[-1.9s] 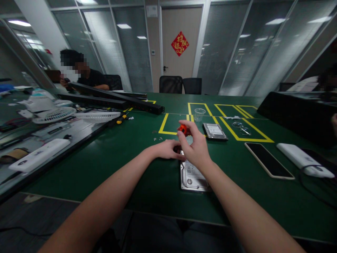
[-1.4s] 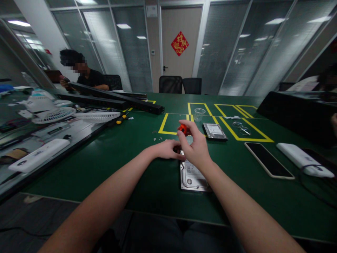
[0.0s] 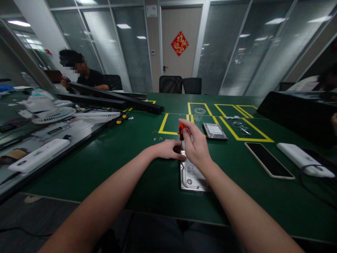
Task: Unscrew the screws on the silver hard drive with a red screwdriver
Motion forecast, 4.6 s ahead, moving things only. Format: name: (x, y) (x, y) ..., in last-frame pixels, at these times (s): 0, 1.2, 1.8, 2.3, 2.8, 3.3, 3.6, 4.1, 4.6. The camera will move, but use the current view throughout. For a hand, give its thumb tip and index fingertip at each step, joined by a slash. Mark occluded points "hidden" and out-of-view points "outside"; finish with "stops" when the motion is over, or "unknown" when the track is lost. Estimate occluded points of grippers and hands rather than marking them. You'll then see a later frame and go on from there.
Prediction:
right hand: (185, 130)/(178, 121) (184, 130)/(180, 122) (183, 130)/(183, 123) (183, 130)/(185, 123) (183, 131)/(180, 122) (190, 129)/(181, 122) (190, 129)/(181, 122) stops

